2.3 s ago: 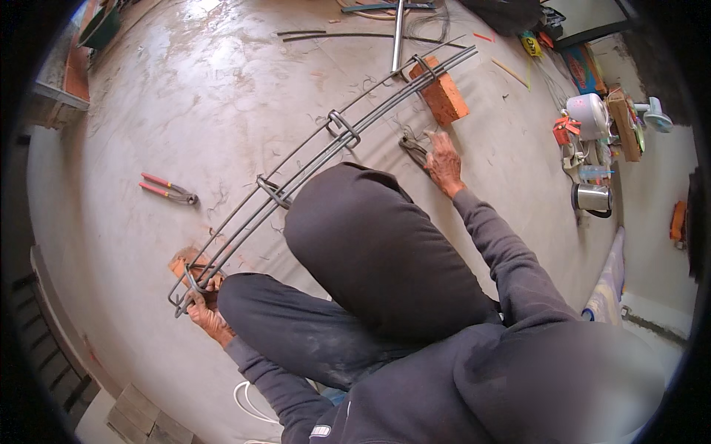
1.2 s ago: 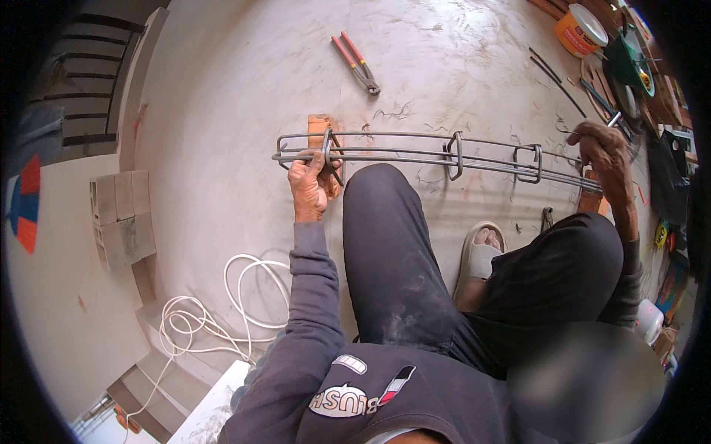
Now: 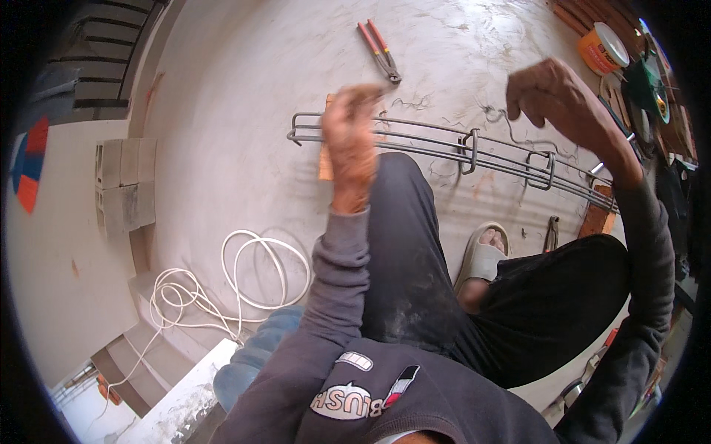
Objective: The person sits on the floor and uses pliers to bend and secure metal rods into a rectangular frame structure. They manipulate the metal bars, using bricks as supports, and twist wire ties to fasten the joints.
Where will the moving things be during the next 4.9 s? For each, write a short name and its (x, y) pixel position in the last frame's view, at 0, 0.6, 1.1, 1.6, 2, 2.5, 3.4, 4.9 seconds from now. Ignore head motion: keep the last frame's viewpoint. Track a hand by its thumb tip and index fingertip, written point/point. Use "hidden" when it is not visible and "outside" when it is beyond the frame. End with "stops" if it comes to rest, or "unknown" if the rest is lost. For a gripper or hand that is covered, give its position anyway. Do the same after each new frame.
thin tie wire: (509, 124) (460, 60) (462, 24) (488, 56) (496, 46) (505, 77) outside (463, 66)
left hand: (369, 93)/(379, 95) (435, 64)/(435, 67) (440, 49)/(441, 53) (432, 62)/(431, 68) (425, 65)/(425, 72) (439, 87)/(440, 93) (464, 36)/(484, 37) (447, 47)/(446, 46)
right hand: (520, 99)/(519, 110) (485, 69)/(493, 74) (492, 8)/(481, 15) (531, 53)/(535, 68) (544, 57)/(541, 68) (562, 69)/(562, 76) outside (484, 72)/(476, 75)

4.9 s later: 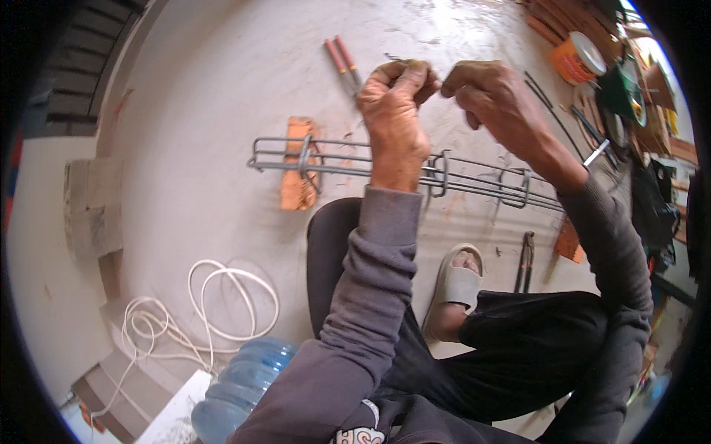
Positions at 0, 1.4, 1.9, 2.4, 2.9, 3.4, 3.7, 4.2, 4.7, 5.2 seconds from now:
thin tie wire: (438, 83) (403, 120) (407, 145) (406, 135) (412, 162) (382, 187) (364, 203) (369, 209) (373, 214) (387, 236)
left hand: (421, 63)/(419, 62) (257, 206)/(243, 198) (267, 206)/(250, 198) (264, 214)/(245, 204) (269, 210)/(250, 199) stops
right hand: (461, 90)/(452, 93) (435, 118)/(439, 123) (437, 136)/(441, 141) (437, 129)/(437, 131) (442, 153)/(443, 157) (412, 184)/(412, 187) (384, 207)/(386, 207) (397, 213)/(397, 210) (394, 218)/(395, 217) (408, 238)/(412, 237)

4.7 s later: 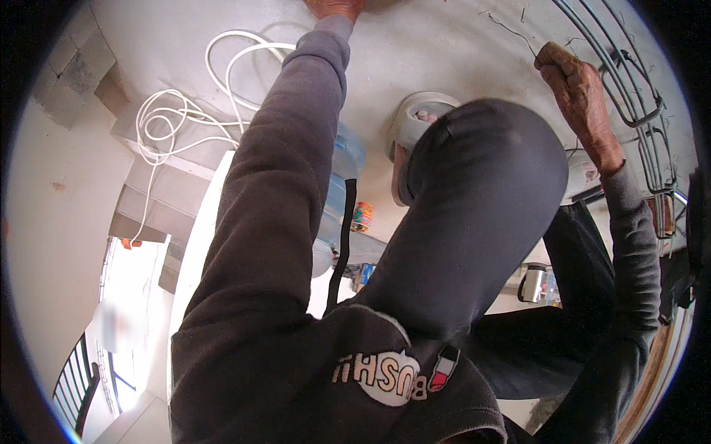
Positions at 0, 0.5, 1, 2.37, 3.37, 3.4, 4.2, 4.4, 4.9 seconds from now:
steel rebar cage: (631, 89) (631, 89) (631, 89) (631, 89) (643, 137) (644, 135) (654, 138) (651, 119) (645, 116)
thin tie wire: (520, 36) (525, 76) (670, 139) hidden hidden hidden hidden hidden hidden
orange brick: (663, 214) (663, 214) (663, 214) (663, 214) (646, 227) (647, 227) (670, 220) stops
left hand: outside outside outside (612, 104)/(623, 90) (639, 143)/(636, 128) (639, 143)/(636, 128) (650, 142)/(648, 129) (652, 134)/(651, 103) outside
right hand: (546, 66)/(546, 63) (549, 100)/(554, 104) (679, 177)/(680, 181) (616, 224)/(614, 218) (623, 223)/(623, 214) (623, 223)/(623, 213) (644, 221)/(644, 210) (635, 229)/(638, 219) (679, 217)/(683, 198)

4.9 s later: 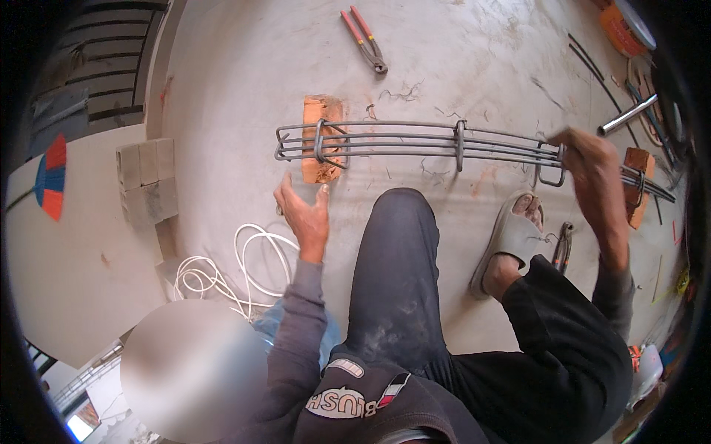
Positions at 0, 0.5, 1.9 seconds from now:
steel rebar cage: (467, 147) (474, 148) (484, 103)
orange brick: (322, 139) (326, 132) (338, 70)
left hand: (324, 183)/(297, 172) (340, 166)/(329, 153) (351, 99)/(332, 95)
right hand: (575, 157)/(563, 143) (523, 132)/(525, 134) (544, 96)/(537, 90)

